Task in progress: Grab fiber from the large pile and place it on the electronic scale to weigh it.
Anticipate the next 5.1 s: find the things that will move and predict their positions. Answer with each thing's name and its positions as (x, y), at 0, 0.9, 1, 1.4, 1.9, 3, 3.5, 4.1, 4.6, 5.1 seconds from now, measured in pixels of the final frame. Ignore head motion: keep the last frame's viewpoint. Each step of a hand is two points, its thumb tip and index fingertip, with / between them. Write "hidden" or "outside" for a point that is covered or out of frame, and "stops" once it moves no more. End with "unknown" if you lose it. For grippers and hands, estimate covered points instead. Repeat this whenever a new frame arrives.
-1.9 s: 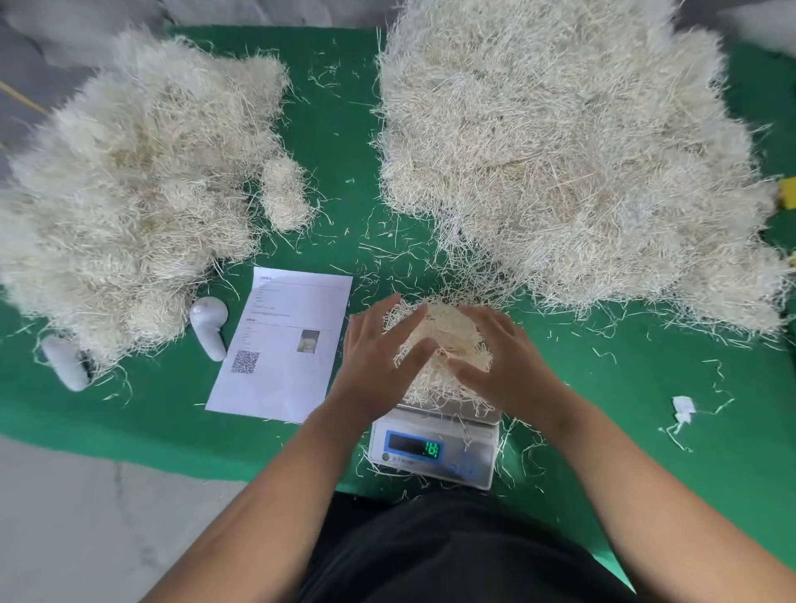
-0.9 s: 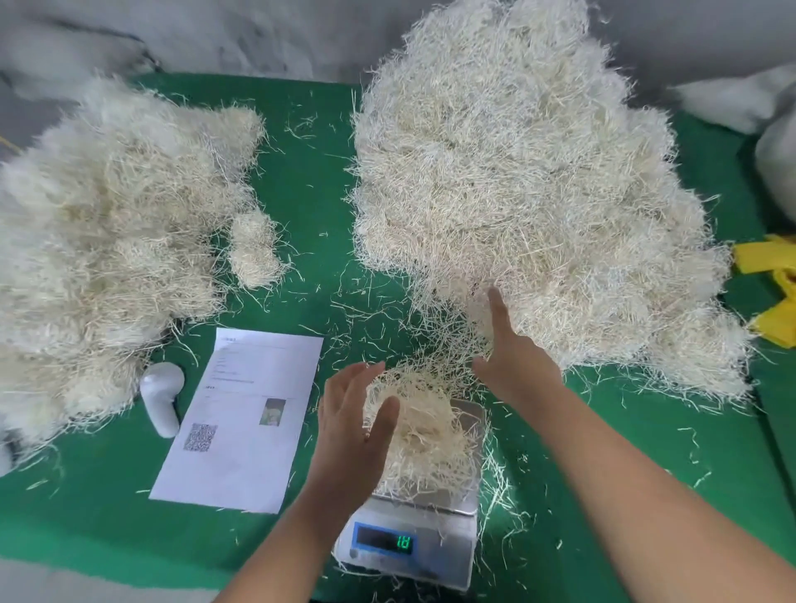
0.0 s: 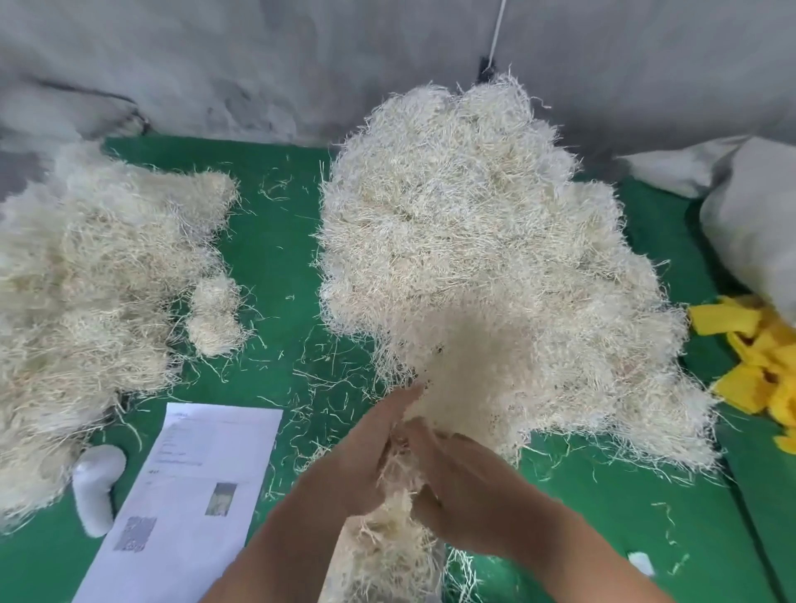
small tuft of pale fiber: (454, 385) (431, 384) (432, 384) (443, 363) (421, 391) (357, 427) (427, 415) (383, 465) hidden hidden
left hand: (425, 411)/(429, 424) (282, 384)/(296, 388) (303, 383)/(315, 389) (469, 394)/(448, 374) (375, 410)/(386, 408) (323, 399)/(326, 427) (437, 440)/(449, 430) (361, 460)/(359, 457) (269, 476)/(249, 433) (347, 505)/(360, 437)
right hand: (420, 484)/(398, 447) (549, 372)/(562, 363) (536, 369)/(552, 353) (444, 411)/(433, 356) (480, 385)/(474, 364) (549, 422)/(576, 444) (410, 462)/(406, 440) (388, 487)/(419, 447) (441, 524)/(461, 483) (389, 551)/(425, 482)

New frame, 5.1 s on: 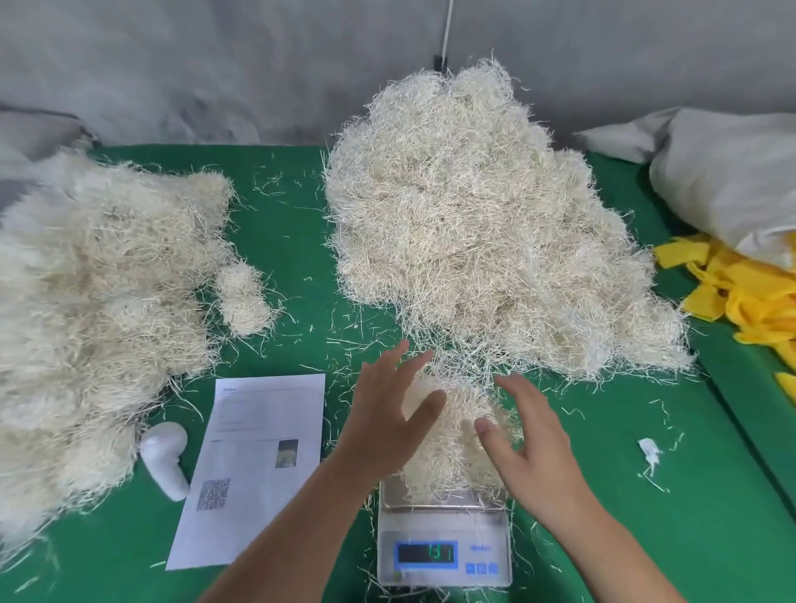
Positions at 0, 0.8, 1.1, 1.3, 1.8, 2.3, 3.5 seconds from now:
left hand: (442, 389)/(431, 350) (446, 423)/(443, 385) (423, 429)/(418, 391) (424, 429)/(414, 385) (452, 466)/(432, 375) (432, 430)/(421, 425) (448, 405)/(440, 394)
right hand: (480, 419)/(492, 374) (457, 443)/(464, 386) (463, 454)/(467, 398) (471, 454)/(473, 402) (462, 432)/(451, 412) (529, 340)/(528, 320) (524, 318)/(524, 312)

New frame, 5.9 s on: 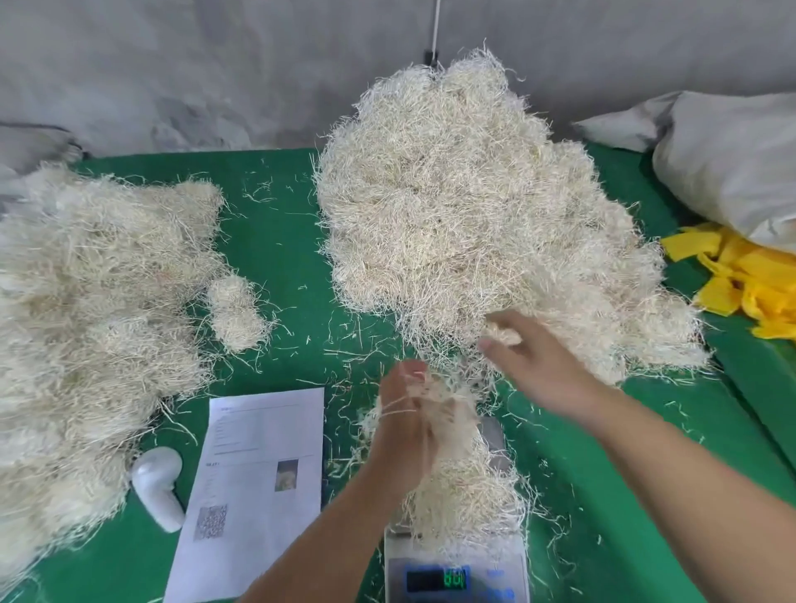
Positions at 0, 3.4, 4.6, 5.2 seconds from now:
pale straw fiber bundle: (450, 472) (420, 298) (442, 278) (442, 145)
left hand: (424, 402)/(431, 377) (365, 210)/(370, 250) (412, 260)/(409, 229) (378, 50)/(371, 57)
right hand: (479, 339)/(484, 313) (491, 294)/(483, 351) (449, 274)/(472, 234) (484, 117)/(484, 131)

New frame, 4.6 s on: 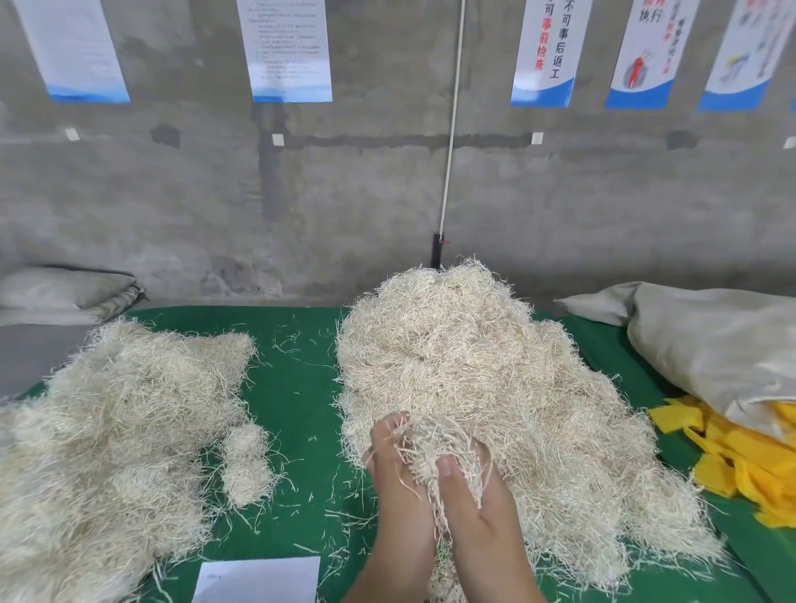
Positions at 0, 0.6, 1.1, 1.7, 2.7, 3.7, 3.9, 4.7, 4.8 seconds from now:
pale straw fiber bundle: (435, 463) (430, 386) (445, 360) (429, 441) (438, 385) (425, 468) (435, 448) (441, 454) (433, 465)
left hand: (413, 440)/(411, 414) (395, 330)/(391, 326) (433, 332)/(397, 327) (419, 346)/(382, 345) (421, 344)/(434, 336) (422, 409)/(432, 410) (397, 379)/(406, 381) (403, 397)/(406, 406) (421, 410)/(414, 416)
right hand: (437, 468)/(455, 433) (451, 386)/(455, 382) (453, 349)/(466, 338) (452, 358)/(451, 401) (474, 334)/(474, 367) (445, 389)/(435, 409) (487, 369)/(474, 370) (485, 383)/(487, 402) (446, 394)/(436, 401)

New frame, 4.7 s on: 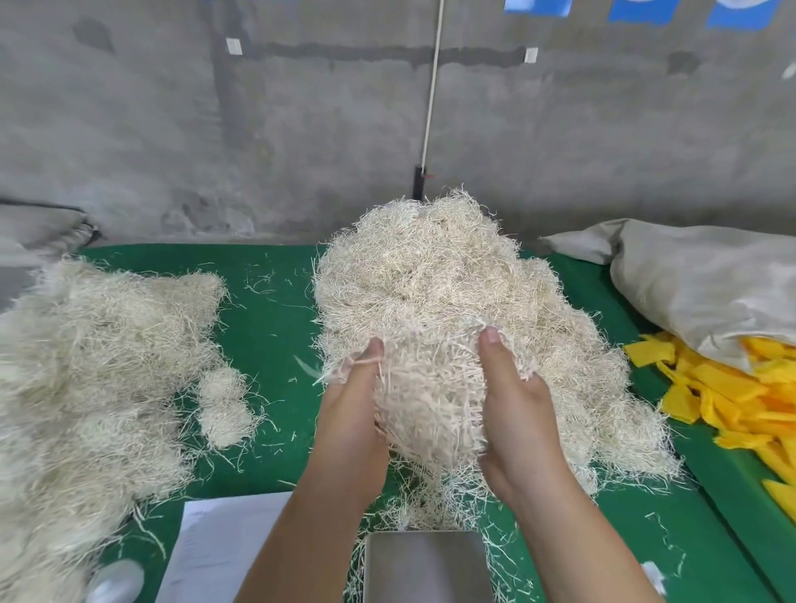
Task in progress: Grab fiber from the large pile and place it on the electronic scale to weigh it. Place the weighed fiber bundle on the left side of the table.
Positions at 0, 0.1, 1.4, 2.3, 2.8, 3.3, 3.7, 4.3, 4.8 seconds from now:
pale straw fiber bundle: (429, 398) (420, 410) (55, 445) hidden hidden hidden hidden hidden hidden
loose clump of pale fiber: hidden hidden hidden (458, 480) (449, 455) (439, 437) (424, 441) (433, 421) (413, 435)
left hand: (388, 340)/(391, 348) (408, 354)/(399, 359) (72, 372)/(37, 363) (427, 512)/(418, 499) (423, 454)/(421, 452) (422, 412)/(430, 410) (402, 439)/(405, 411) (349, 417)/(342, 416) (293, 413)/(301, 413)
right hand: (483, 323)/(478, 343) (438, 337)/(425, 344) (317, 419)/(317, 395) (500, 510)/(507, 439) (471, 462)/(461, 451) (473, 476)/(458, 387) (464, 435)/(456, 400) (518, 434)/(522, 425) (537, 454)/(538, 441)

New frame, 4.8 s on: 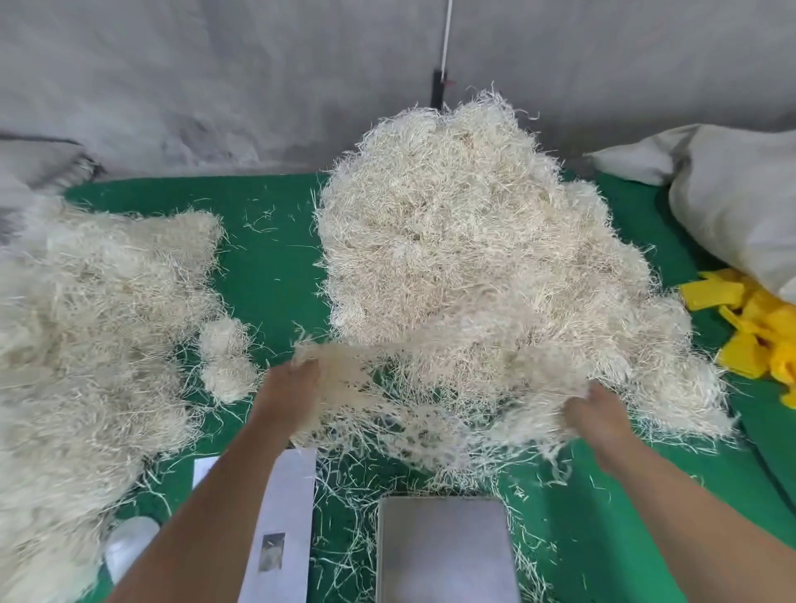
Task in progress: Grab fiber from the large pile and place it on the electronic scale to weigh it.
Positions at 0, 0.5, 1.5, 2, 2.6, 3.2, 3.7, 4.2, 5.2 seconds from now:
loose clump of pale fiber: (429, 398) (432, 450) (411, 406) (357, 389) (394, 406) (391, 403) (403, 402) (442, 377) (368, 346)
left hand: (293, 377)/(303, 375) (424, 388)/(443, 394) (395, 392)/(399, 384) (340, 360)/(340, 360) (324, 386)/(333, 380) (282, 393)/(271, 385) (396, 379)/(395, 347) (404, 398)/(407, 383) (390, 367)/(392, 349)
right hand: (572, 419)/(572, 403) (470, 445)/(439, 408) (490, 359)/(496, 362) (458, 369)/(497, 334) (518, 362)/(516, 364) (538, 358)/(564, 351) (442, 390)/(430, 380) (491, 385)/(489, 371) (571, 348)/(619, 320)

